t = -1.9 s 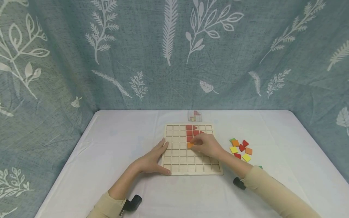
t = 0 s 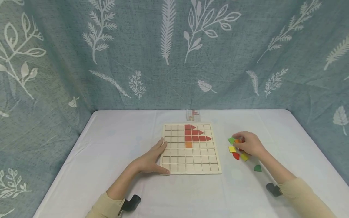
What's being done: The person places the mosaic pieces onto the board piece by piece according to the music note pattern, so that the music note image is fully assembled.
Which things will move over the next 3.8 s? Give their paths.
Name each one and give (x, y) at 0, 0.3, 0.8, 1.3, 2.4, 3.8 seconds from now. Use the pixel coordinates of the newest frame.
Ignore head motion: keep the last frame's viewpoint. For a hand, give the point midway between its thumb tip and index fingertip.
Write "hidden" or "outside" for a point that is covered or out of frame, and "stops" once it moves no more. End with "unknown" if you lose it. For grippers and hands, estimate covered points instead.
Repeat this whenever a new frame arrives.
light green square tile: (231, 140) (229, 139) (218, 135) (193, 150) (189, 152) (189, 152)
right hand: (225, 139) (223, 139) (212, 137) (187, 149) (198, 141) (228, 143)

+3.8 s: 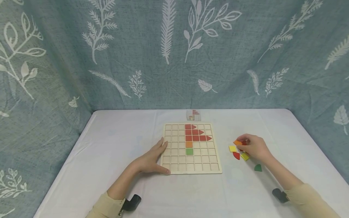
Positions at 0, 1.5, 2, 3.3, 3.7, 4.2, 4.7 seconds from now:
orange square tile: (238, 143) (190, 160) stops
red quarter-circle tile: (237, 156) (237, 156) (237, 156) (236, 154) (233, 156) (233, 156) (226, 152)
right hand: (228, 143) (183, 159) (183, 159) (228, 154) (225, 154) (224, 155) (217, 152)

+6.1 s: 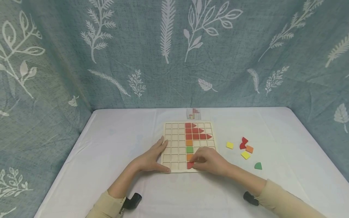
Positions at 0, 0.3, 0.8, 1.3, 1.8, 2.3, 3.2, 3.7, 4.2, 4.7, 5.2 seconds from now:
yellow square tile: (230, 145) (230, 145) (230, 145) (230, 145) (229, 145) (220, 145) (186, 155) (182, 157) stops
right hand: (184, 163) (185, 160) (203, 147) (221, 143) (221, 144) (212, 144) (179, 155) (175, 157) (175, 158) (201, 147) (232, 153)

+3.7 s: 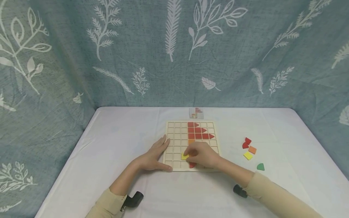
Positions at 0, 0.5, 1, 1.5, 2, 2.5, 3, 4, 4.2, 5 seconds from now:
yellow square tile: (249, 156) (249, 156) (249, 156) (248, 155) (247, 154) (230, 149) (200, 157) (181, 166) stops
right hand: (178, 156) (178, 156) (204, 146) (235, 153) (239, 154) (223, 148) (194, 156) (177, 165) (181, 161) (227, 151)

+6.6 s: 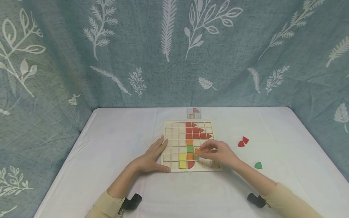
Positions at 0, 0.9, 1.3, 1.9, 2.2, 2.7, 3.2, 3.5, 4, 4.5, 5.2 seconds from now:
orange square tile: (199, 152) (175, 157) stops
dark green quarter-circle tile: (258, 165) (258, 165) (258, 165) (258, 165) (256, 164) (252, 163) (249, 162) (248, 162) (226, 152) (194, 156) (174, 163)
right hand: (192, 151) (169, 157) (170, 157) (201, 150) (222, 151) (246, 161) (240, 161) (239, 160) (219, 152) (189, 155) (169, 165)

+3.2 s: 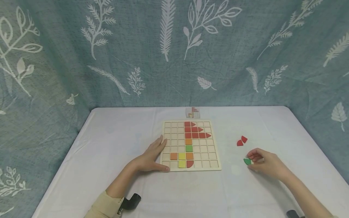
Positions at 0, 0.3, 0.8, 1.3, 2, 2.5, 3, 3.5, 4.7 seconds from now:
dark green quarter-circle tile: (248, 161) (247, 161) (225, 151) (193, 156) (173, 163) stops
right hand: (239, 160) (238, 160) (217, 152) (188, 155) (168, 165) (180, 152) (223, 139) (236, 139) (235, 141)

